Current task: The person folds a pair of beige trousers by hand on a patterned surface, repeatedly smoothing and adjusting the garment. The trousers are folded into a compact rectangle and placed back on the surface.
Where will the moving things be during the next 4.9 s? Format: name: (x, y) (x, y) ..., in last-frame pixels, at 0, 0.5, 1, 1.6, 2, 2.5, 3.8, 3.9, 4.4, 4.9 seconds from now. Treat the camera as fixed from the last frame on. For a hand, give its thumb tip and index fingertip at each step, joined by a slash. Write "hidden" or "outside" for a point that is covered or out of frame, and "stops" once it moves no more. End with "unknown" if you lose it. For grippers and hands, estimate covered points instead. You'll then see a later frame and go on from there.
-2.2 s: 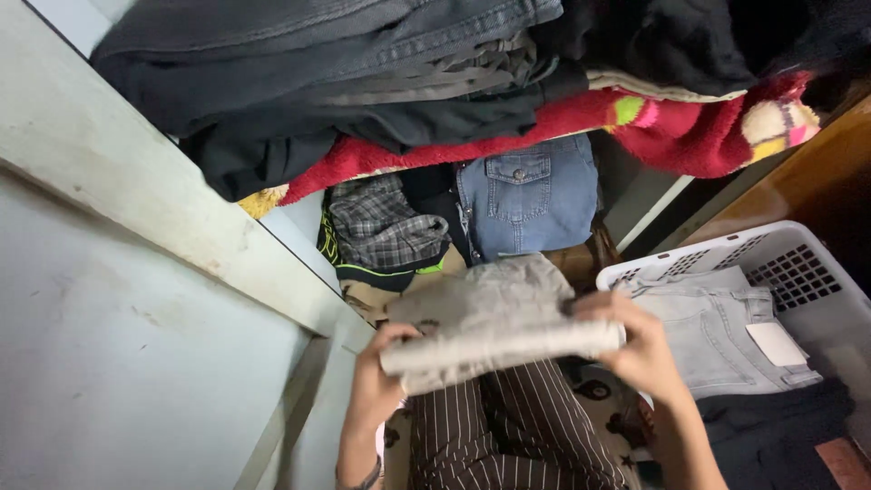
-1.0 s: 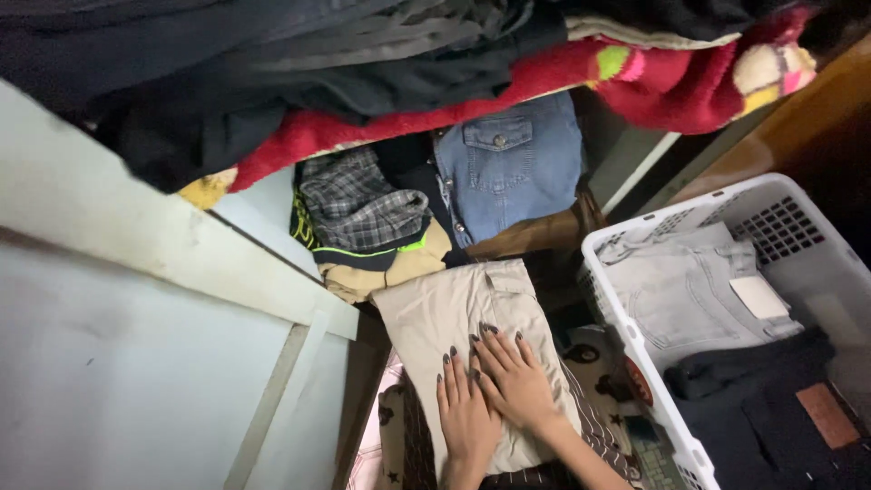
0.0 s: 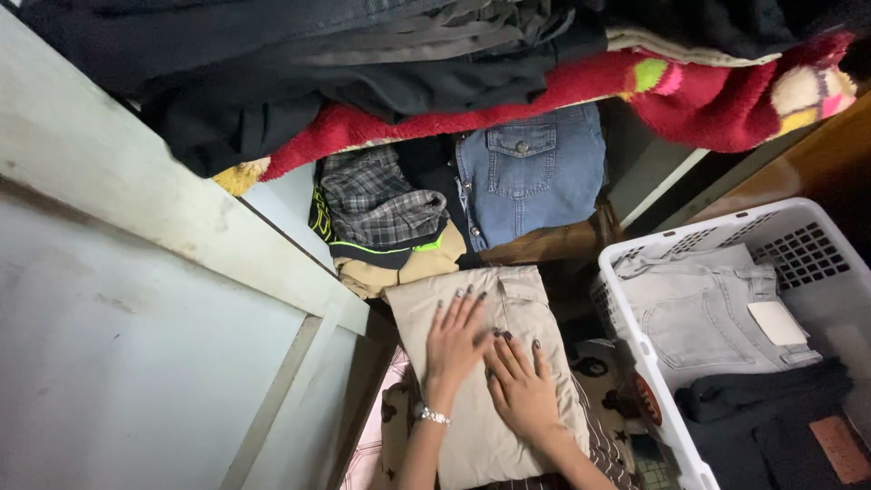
left hand: (492, 327)/(484, 295) (434, 307)/(428, 278) (502, 305)/(497, 273) (455, 303)/(461, 277) (429, 322)/(429, 293) (482, 379)/(467, 345) (488, 424)/(469, 386) (478, 425)/(460, 388) (510, 396)/(491, 354) (516, 393)/(501, 358)
right hand: (489, 379)/(486, 350) (492, 377)/(484, 348) (491, 379)/(485, 348) (490, 380)/(481, 349) (491, 381)/(484, 352) (490, 396)/(487, 361) (519, 428)/(509, 391) (531, 428)/(520, 392) (535, 364)/(527, 343) (517, 366)/(532, 328)

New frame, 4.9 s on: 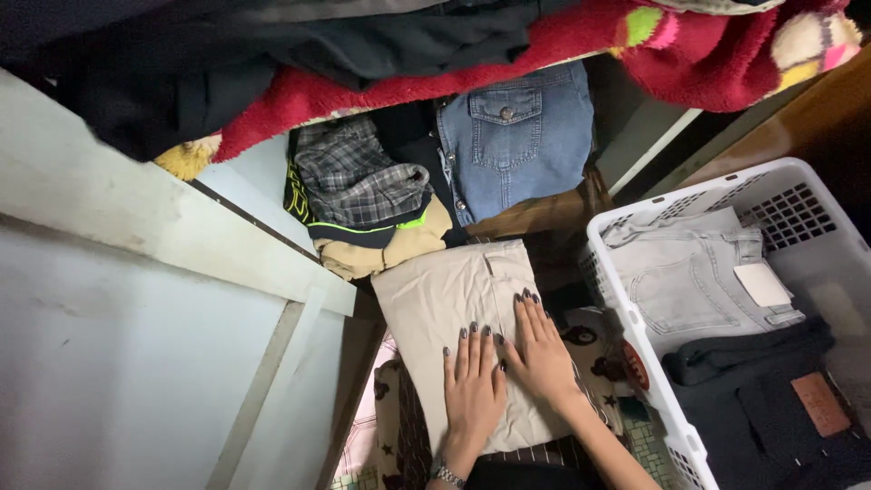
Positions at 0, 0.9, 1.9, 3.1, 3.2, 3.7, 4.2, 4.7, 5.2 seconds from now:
beige trousers: (472, 347) (472, 347) (472, 347) (492, 359) (490, 353) (486, 347) stops
left hand: (505, 368)/(489, 334) (506, 367)/(489, 333) (396, 396)/(391, 358) (416, 387)/(413, 372) (412, 374)/(408, 360) (422, 375)/(407, 372) (411, 333)/(404, 322) (414, 287)/(405, 287) (479, 326)/(468, 296)
right hand: (506, 341)/(520, 302) (492, 319)/(491, 286) (566, 358)/(569, 319) (571, 353)/(569, 335) (571, 334)/(565, 318) (560, 338)/(564, 349) (548, 299)/(552, 293) (522, 251)/(529, 249) (480, 327)/(470, 299)

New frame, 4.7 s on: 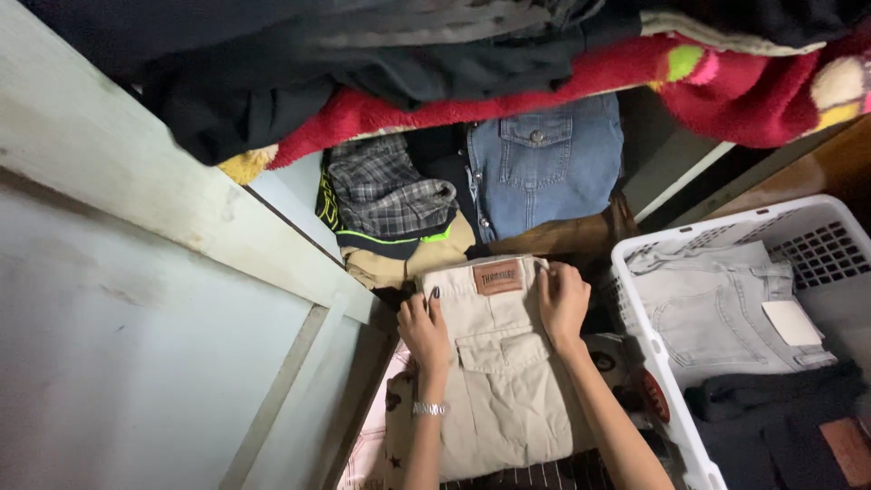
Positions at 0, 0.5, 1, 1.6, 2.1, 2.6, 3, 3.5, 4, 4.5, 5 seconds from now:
left hand: (435, 301)/(426, 300) (497, 344)/(487, 313) (437, 369)/(420, 341) (482, 369)/(466, 337) (429, 391)/(405, 364) (497, 399)/(480, 364) (436, 405)/(415, 375) (501, 386)/(494, 351) (471, 392)/(456, 359) (488, 373)/(467, 341) (452, 389)/(433, 356)
right hand: (544, 273)/(551, 271) (498, 346)/(490, 317) (580, 352)/(584, 325) (523, 358)/(521, 322) (594, 372)/(599, 341) (512, 411)/(510, 372) (582, 391)/(578, 361) (511, 390)/(495, 356) (556, 382)/(561, 345) (514, 367)/(519, 327) (564, 373)/(571, 342)

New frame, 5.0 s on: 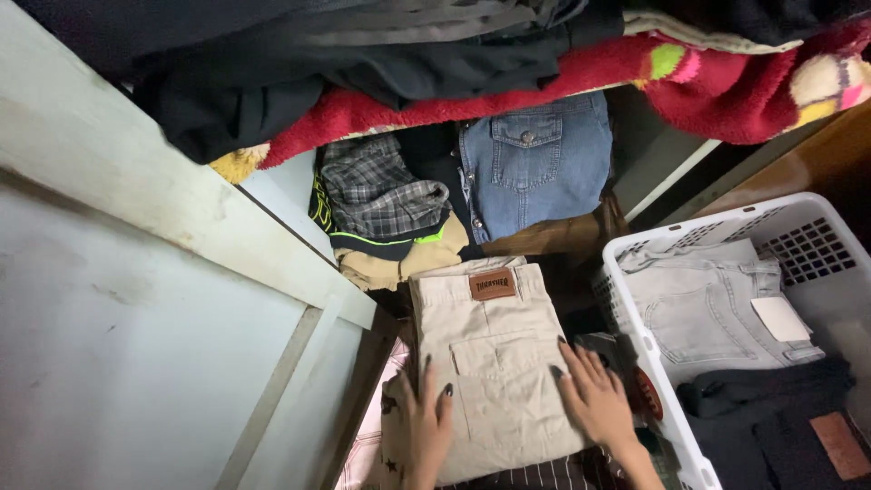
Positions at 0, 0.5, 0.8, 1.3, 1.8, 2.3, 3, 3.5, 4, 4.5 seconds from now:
left hand: (446, 395)/(427, 361) (481, 378)/(457, 338) (479, 387)/(463, 355) (419, 407)/(381, 382) (490, 419)/(473, 381) (440, 418)/(402, 389) (467, 394)/(433, 365) (466, 397)/(435, 367) (467, 398)/(435, 367) (484, 345)/(471, 313)
right hand: (558, 377)/(564, 345) (521, 371)/(530, 333) (517, 374)/(522, 335) (573, 378)/(586, 344) (511, 414)/(506, 376) (596, 369)/(591, 350) (459, 359)/(453, 325) (419, 327)/(412, 293) (550, 335)/(554, 301) (503, 359)/(506, 324)

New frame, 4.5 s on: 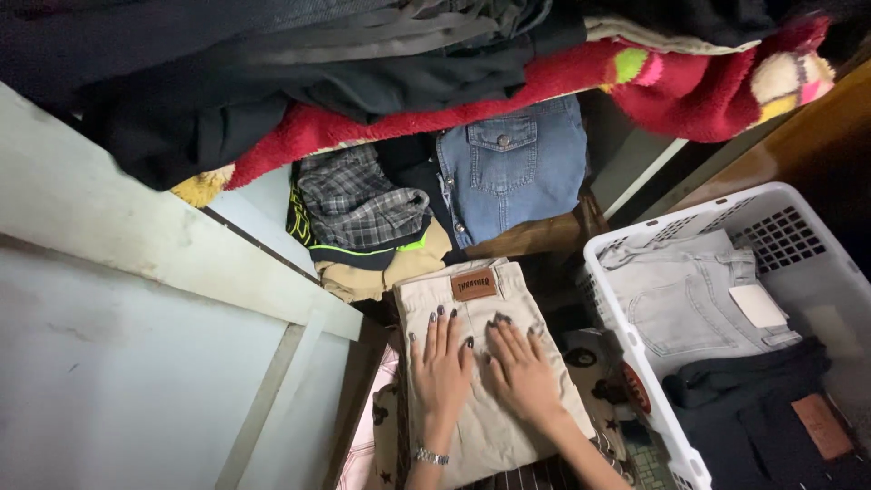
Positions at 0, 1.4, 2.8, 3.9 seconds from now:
left hand: (471, 349)/(456, 318) (469, 346)/(454, 318) (526, 294)/(528, 274) (475, 336)/(464, 302)
right hand: (490, 361)/(491, 327) (543, 368)/(542, 339) (544, 348)/(556, 318) (517, 369)/(529, 328)

